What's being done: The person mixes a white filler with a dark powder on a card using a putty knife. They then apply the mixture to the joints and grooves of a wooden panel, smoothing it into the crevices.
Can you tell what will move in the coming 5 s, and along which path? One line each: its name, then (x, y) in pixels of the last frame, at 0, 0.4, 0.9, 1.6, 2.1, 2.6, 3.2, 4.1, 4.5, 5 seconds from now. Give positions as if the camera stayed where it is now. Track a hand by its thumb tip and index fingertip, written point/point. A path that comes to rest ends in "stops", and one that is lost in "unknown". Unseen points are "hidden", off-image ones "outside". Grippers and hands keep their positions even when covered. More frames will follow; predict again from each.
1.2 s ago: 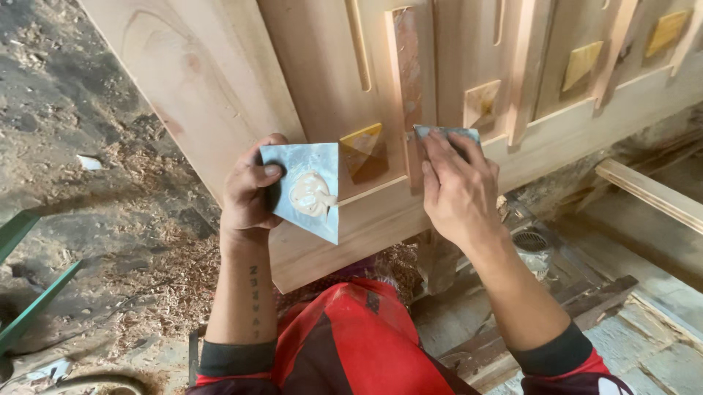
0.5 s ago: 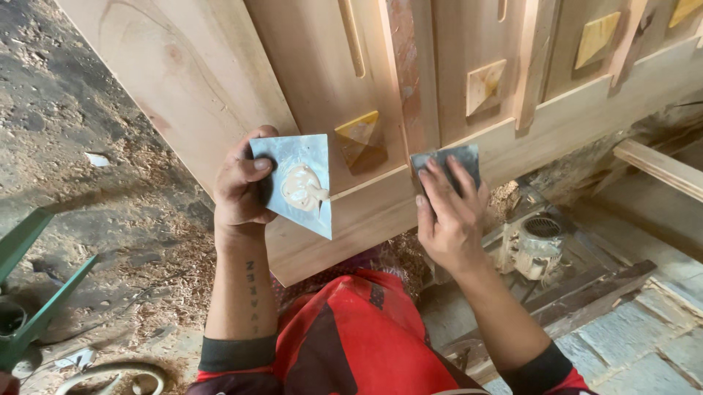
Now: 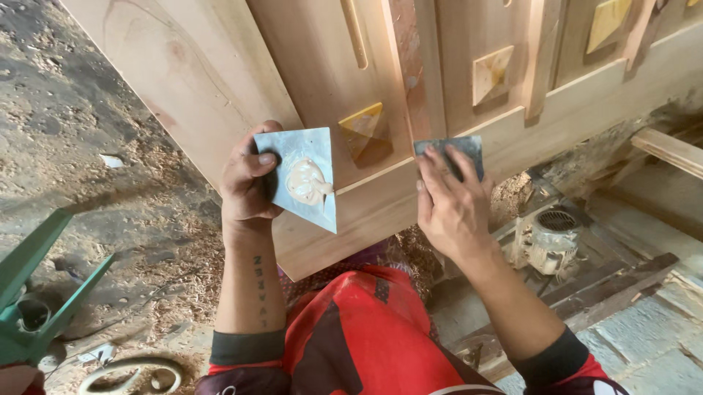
metal plate with white filler: (300, 177) (300, 178) (294, 174) (287, 175) (405, 207) (486, 274) (603, 304) outside outside (595, 215)
dark flat putty scraper: (449, 160) (453, 169) (452, 176) (446, 188) (466, 267) (523, 319) (647, 329) outside outside outside
left hand: (265, 156)/(281, 136) (265, 158)/(282, 140) (261, 156)/(276, 138) (255, 155)/(270, 133) (379, 200)/(386, 190) (478, 271)/(482, 250) (602, 299)/(608, 282) (689, 227)/(698, 208) outside (579, 230)/(571, 219)
right hand: (427, 186)/(425, 158) (425, 194)/(425, 171) (428, 205)/(430, 178) (419, 203)/(422, 177) (486, 286)/(461, 248) (538, 332)/(531, 315) (642, 346)/(642, 330) outside outside outside

